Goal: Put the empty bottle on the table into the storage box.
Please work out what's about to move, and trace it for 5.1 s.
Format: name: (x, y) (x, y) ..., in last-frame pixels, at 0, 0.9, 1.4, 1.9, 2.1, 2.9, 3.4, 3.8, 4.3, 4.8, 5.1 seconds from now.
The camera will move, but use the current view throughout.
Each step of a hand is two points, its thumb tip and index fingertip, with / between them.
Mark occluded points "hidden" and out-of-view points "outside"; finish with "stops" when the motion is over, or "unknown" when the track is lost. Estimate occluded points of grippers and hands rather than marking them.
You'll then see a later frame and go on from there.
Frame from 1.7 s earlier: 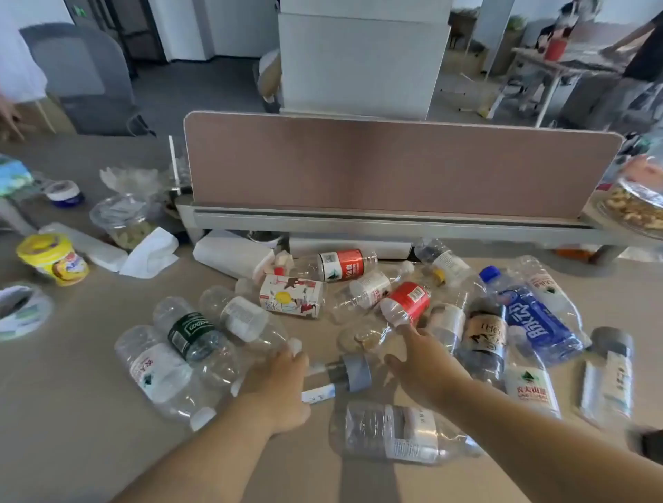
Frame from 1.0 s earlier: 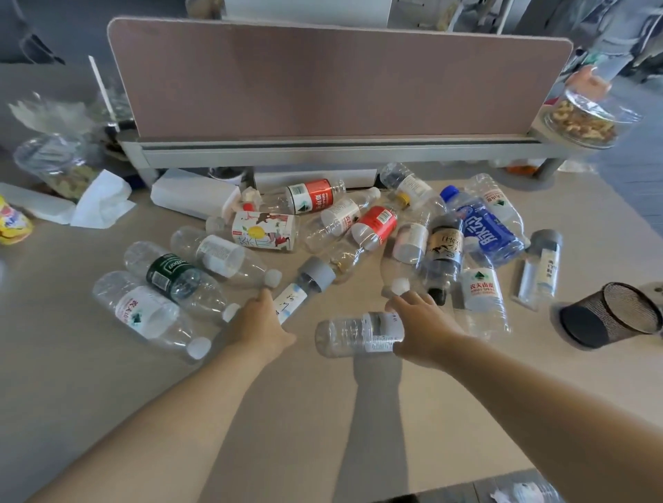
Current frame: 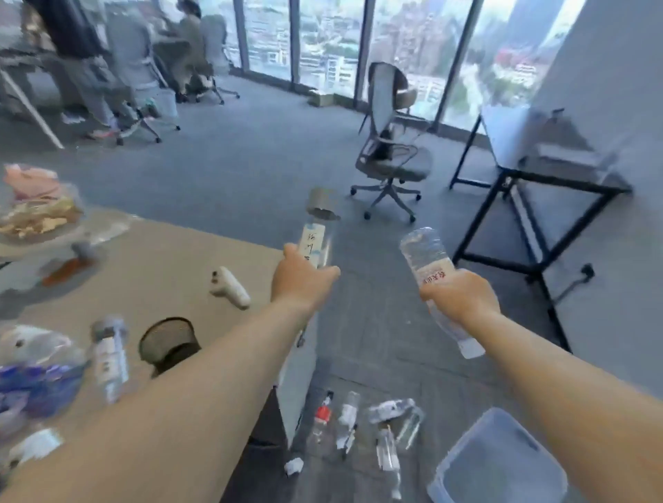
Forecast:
clear bottle with wide grey cap: (316, 236) (489, 462) (473, 467) stops
clear water bottle with red-lettered white label: (441, 290) outside (502, 484) stops
clear bottle with dark green label: hidden hidden hidden hidden hidden hidden hidden hidden hidden outside (1, 407)
left hand: (334, 265)/(306, 258) (532, 456)/(507, 423) (468, 394)/(449, 373) (307, 314)/(288, 304) (183, 342)/(178, 335) unknown
right hand: (421, 290)/(438, 286) outside (564, 455)/(582, 475) (413, 323)/(426, 326) (323, 307)/(335, 307) outside outside outside unknown

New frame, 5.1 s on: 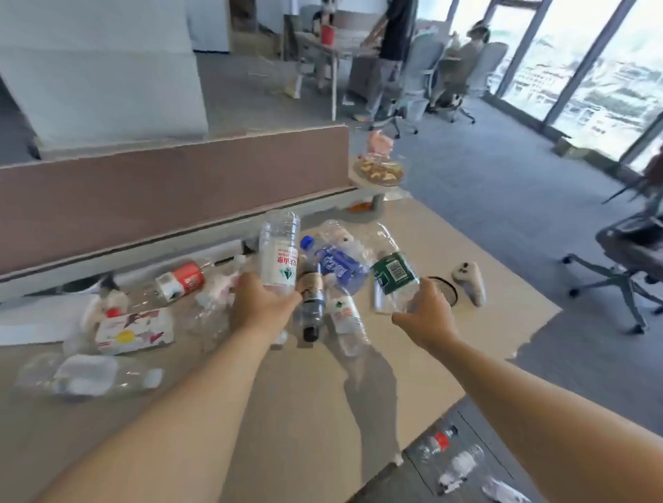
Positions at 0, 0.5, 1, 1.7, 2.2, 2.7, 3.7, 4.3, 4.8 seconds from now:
Nongfu Spring bottle with white label: (279, 270) outside outside outside hidden hidden hidden hidden hidden
clear bottle with dark green label: (393, 272) outside outside outside stops
bottle with black and gold label: (311, 296) (311, 296) (311, 296) (311, 296) (311, 296) (311, 296) (311, 296) (315, 283) (317, 289)
Nongfu Spring bottle with white label: (345, 316) (345, 316) (345, 316) (345, 316) (345, 316) (345, 316) (338, 306) (364, 268) (381, 295)
left hand: (300, 288)/(271, 285) outside outside outside (598, 367)/(567, 337) (310, 338)/(283, 332) (235, 328)/(206, 325) (336, 298)/(302, 287) (334, 319)/(295, 300)
right hand: (387, 314)/(405, 283) outside outside outside outside (408, 340)/(413, 334) (332, 319)/(346, 302) (362, 271)/(371, 257) (376, 298)/(387, 288)

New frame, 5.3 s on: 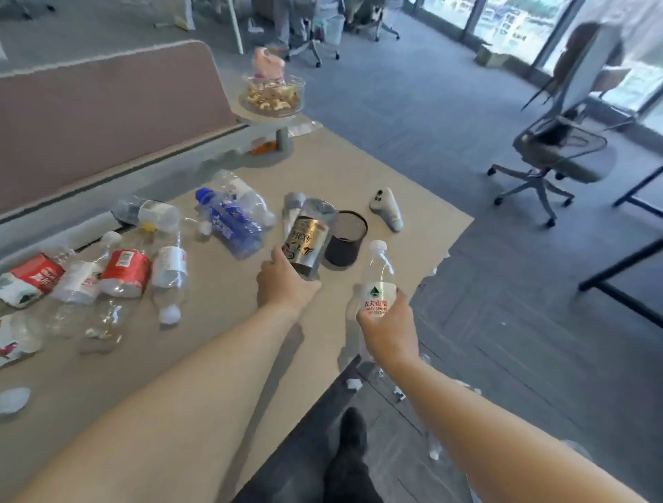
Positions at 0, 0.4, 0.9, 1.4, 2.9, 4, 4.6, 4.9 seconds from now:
bottle with black and gold label: (307, 242) (524, 341) (558, 436) (622, 486) hidden hidden hidden hidden
Nongfu Spring bottle with white label: (377, 298) (595, 483) outside hidden hidden hidden hidden hidden
bottle with blue label and blue cap: (231, 222) hidden hidden hidden (230, 226) (199, 218) (208, 194) (387, 149)
clear bottle with wide grey cap: (293, 211) (293, 211) (293, 211) (293, 211) (293, 211) (296, 232) (321, 188) (473, 190)
left hand: (319, 280)/(281, 252) (533, 387)/(515, 336) (579, 461)/(567, 418) (657, 490)/(643, 441) (269, 247)/(245, 232) (235, 215)/(187, 207) (243, 194)/(204, 186) (414, 160)/(386, 142)
right hand: (359, 306)/(381, 293) (576, 468)/(593, 488) outside outside (334, 207)/(331, 208) (282, 201)/(286, 190) (309, 177)/(324, 165) (471, 168)/(490, 172)

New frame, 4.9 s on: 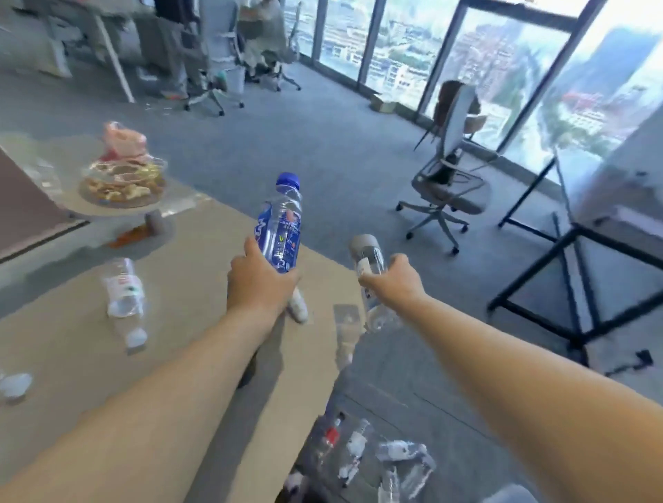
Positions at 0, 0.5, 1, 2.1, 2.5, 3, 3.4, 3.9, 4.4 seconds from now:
bottle with blue label and blue cap: (279, 230) (457, 369) (467, 478) hidden hidden hidden hidden hidden hidden
clear bottle with wide grey cap: (372, 280) outside outside hidden hidden hidden hidden hidden hidden
Nongfu Spring bottle with white label: (126, 301) (126, 301) (126, 301) (126, 301) (126, 301) (112, 301) (102, 313) (171, 283) (264, 256)
clear Ganten bottle with pale label: outside outside outside outside outside outside outside (32, 351) (160, 260)
left hand: (296, 268)/(262, 246) (545, 413)/(518, 388) outside/(558, 492) (286, 286)/(264, 267) (2, 383)/outside outside outside (70, 348)/(50, 335) (180, 265)/(148, 254)
right hand: (362, 267)/(385, 264) outside outside (411, 301)/(419, 301) (147, 309)/(156, 293) (84, 314)/(123, 299) (70, 331)/(106, 314) (152, 294)/(164, 288) (239, 262)/(260, 262)

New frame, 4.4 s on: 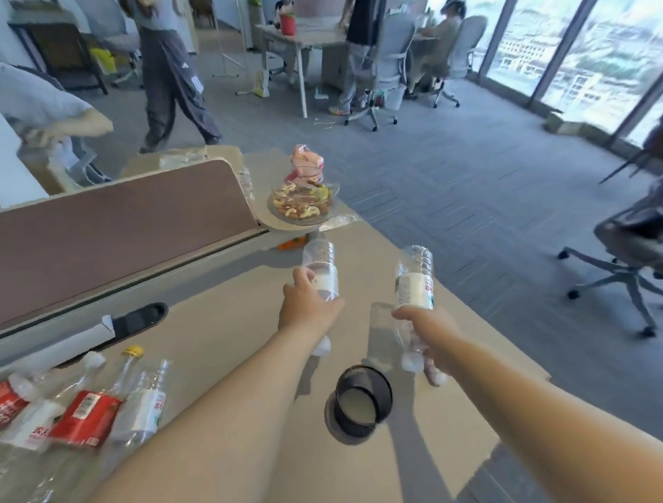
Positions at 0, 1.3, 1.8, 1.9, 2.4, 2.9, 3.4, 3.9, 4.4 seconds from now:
Nongfu Spring bottle with white label: (414, 304) outside hidden hidden hidden hidden hidden hidden hidden
clear Ganten bottle with pale label: (321, 288) outside outside hidden hidden hidden hidden hidden hidden
clear bottle with white label and white cap: (140, 415) (140, 415) (140, 415) (140, 415) (140, 415) (140, 415) (140, 415) (175, 416) (243, 389)
cola bottle with red label and yellow cap: (85, 423) (85, 423) (85, 423) (85, 423) (85, 423) (85, 423) (85, 423) (85, 423) (106, 426)
left hand: (338, 298)/(312, 279) outside outside outside outside/(554, 476) (128, 471)/(91, 438) outside outside (116, 469)/(88, 474)
right hand: (392, 310)/(410, 310) outside outside outside outside (280, 490)/outside (132, 434)/(148, 432) (127, 426)/(182, 403) (223, 407)/(240, 377)

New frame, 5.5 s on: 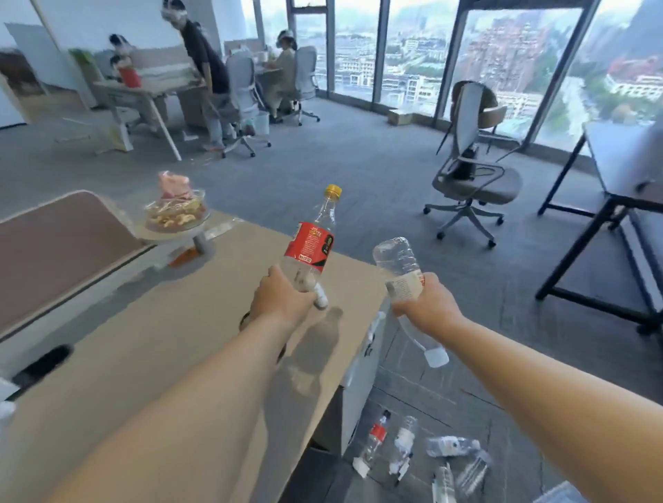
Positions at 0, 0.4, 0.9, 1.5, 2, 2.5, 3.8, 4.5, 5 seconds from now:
clear bottle with white label and white cap: (410, 299) outside outside outside outside hidden hidden hidden hidden
cola bottle with red label and yellow cap: (310, 247) (589, 328) outside outside outside hidden hidden hidden hidden
clear bottle with plain white label: hidden hidden hidden hidden hidden hidden outside outside (22, 475)
small clear bottle with printed white label: outside outside outside outside outside outside outside (60, 437) (139, 386)
left hand: (313, 295)/(283, 275) (566, 363)/(540, 330) (649, 502)/(614, 456) outside/(638, 461) (557, 429)/(522, 387) (210, 360)/(180, 336) outside outside (42, 478)/outside
right hand: (392, 305)/(410, 283) outside outside outside outside (333, 351)/(337, 359) outside outside/(10, 453) (108, 429)/(125, 356)

